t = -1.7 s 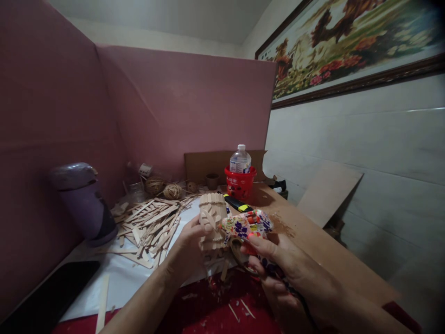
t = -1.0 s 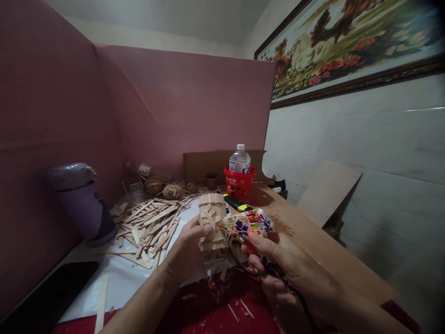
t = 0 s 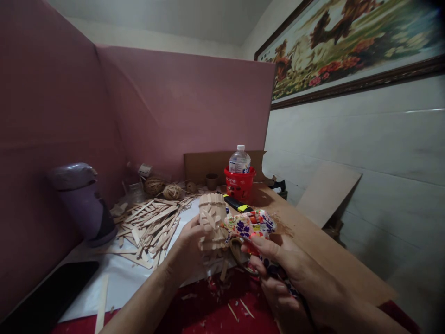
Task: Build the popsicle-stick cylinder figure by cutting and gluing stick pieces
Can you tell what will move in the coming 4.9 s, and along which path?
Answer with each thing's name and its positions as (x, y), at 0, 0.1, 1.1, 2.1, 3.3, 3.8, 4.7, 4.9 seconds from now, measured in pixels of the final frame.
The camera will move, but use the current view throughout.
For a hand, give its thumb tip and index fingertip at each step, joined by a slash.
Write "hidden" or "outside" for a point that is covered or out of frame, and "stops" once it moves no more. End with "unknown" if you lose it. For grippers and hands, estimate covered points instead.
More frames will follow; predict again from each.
popsicle-stick cylinder: (213, 223) (213, 223) (203, 212) (200, 211) (203, 214) stops
floral-patterned hot glue gun: (252, 229) (252, 228) (278, 223) hidden hidden hidden hidden (288, 237)
small cut wooden stick piece: hidden hidden hidden hidden hidden hidden (209, 199) (211, 216)
left hand: (215, 228)/(219, 217) (215, 228)/(220, 217) (201, 219)/(205, 208) (199, 217)/(202, 209) (204, 219)/(206, 207) (204, 219)/(206, 209) (206, 220)/(209, 207) (207, 221)/(211, 210)
right hand: (248, 236)/(254, 258) (248, 236)/(255, 258) (283, 225)/(278, 214) (261, 226)/(255, 228) (233, 225)/(232, 219) (242, 221)/(241, 214) (214, 208)/(207, 204) (214, 217)/(209, 218)

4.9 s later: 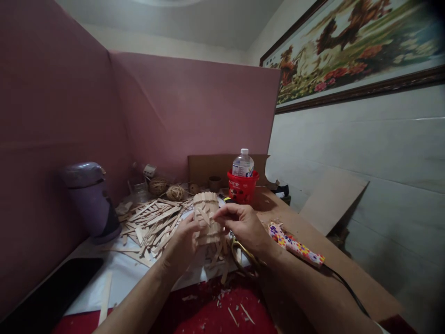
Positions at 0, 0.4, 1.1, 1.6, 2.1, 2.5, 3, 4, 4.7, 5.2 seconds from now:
popsicle-stick cylinder: (208, 218) (212, 221) stops
small cut wooden stick piece: (213, 218) (218, 222) (220, 225) stops
left hand: (210, 223)/(214, 212) (213, 226)/(217, 216) (216, 230)/(217, 218) (220, 230)/(219, 217) (219, 229)/(218, 217) stops
right hand: (217, 219)/(212, 220) (222, 223)/(219, 224) (222, 226)/(221, 228) (222, 226)/(219, 227) (222, 222)/(224, 227) (226, 227)/(218, 225) (222, 228)/(219, 228) (224, 229)/(218, 230) (225, 226)/(218, 226) (221, 226)/(220, 229)

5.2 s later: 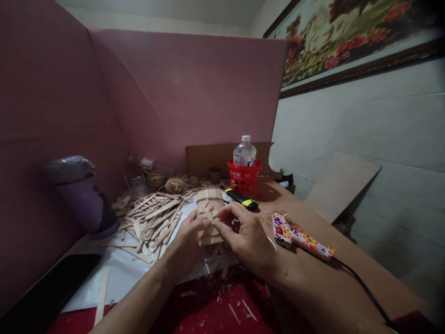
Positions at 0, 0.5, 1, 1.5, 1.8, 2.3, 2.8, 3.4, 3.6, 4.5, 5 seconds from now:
right hand: (218, 221)/(217, 223) (217, 221)/(216, 223) (226, 219)/(219, 218) (228, 223)/(212, 223) (227, 228)/(209, 226) (227, 227)/(210, 226) (226, 226)/(212, 226) (221, 221)/(221, 225) stops

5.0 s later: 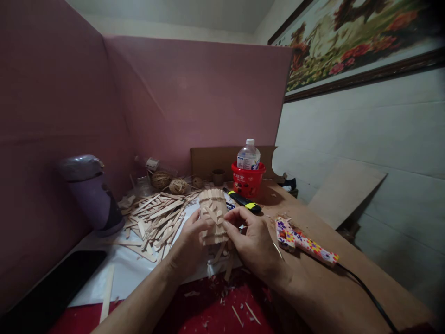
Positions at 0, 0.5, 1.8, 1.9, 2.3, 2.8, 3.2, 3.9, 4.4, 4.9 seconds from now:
popsicle-stick cylinder: (214, 217) (214, 217) (216, 218) (216, 218) (216, 218) (216, 218) (216, 218) (215, 217) (216, 216) (212, 207)
left hand: (215, 222)/(217, 211) (217, 222)/(218, 210) (220, 222)/(221, 211) (220, 222)/(221, 211) (220, 223)/(220, 212) (221, 222)/(220, 211) (220, 222)/(220, 211) (212, 219)/(220, 210) (217, 222)/(218, 207) (214, 221)/(215, 199)
right hand: (226, 221)/(223, 222) (223, 222)/(222, 226) (226, 223)/(224, 227) (226, 223)/(224, 227) (225, 221)/(225, 222) (226, 222)/(225, 227) (224, 217)/(226, 226) (228, 217)/(226, 222) (230, 211)/(231, 209) (211, 228)/(218, 204)

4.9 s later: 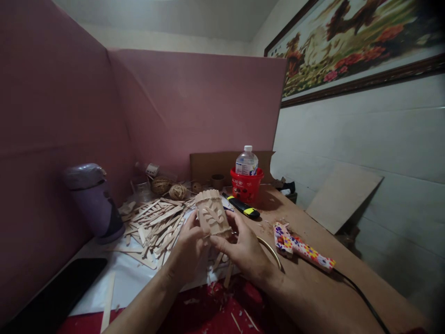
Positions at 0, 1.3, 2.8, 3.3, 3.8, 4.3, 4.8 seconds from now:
popsicle-stick cylinder: (212, 214) (205, 208) (201, 209) (201, 211) (201, 211) (203, 208) (220, 220)
left hand: (214, 229)/(214, 207) (212, 217)/(212, 203) (204, 215)/(206, 208) (205, 217)/(207, 208) (206, 217)/(208, 207) (213, 221)/(207, 206) (229, 237)/(220, 211)
right hand: (211, 236)/(218, 211) (233, 218)/(228, 210) (216, 203)/(213, 202) (212, 217)/(210, 210) (212, 217)/(210, 210) (225, 208)/(216, 203) (232, 198)/(227, 194)

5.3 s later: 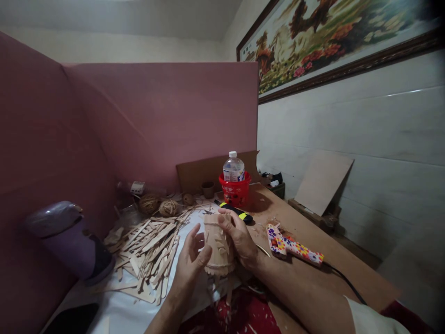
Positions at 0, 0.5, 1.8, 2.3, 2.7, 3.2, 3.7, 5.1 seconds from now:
popsicle-stick cylinder: (218, 244) (213, 245) (213, 244) (213, 244) (214, 244) (215, 241) (209, 232) (205, 237)
left hand: (209, 243)/(201, 224) (220, 255)/(212, 226) (211, 252)/(210, 221) (213, 250)/(211, 222) (210, 245)/(211, 222) (211, 240)/(201, 222) (212, 247)/(208, 225) (202, 236)/(201, 220)
right hand: (220, 215)/(218, 211) (227, 213)/(213, 214) (219, 219)/(207, 220) (219, 219)/(206, 221) (218, 219)/(206, 220) (220, 217)/(210, 215) (227, 213)/(209, 213) (200, 251)/(211, 215)

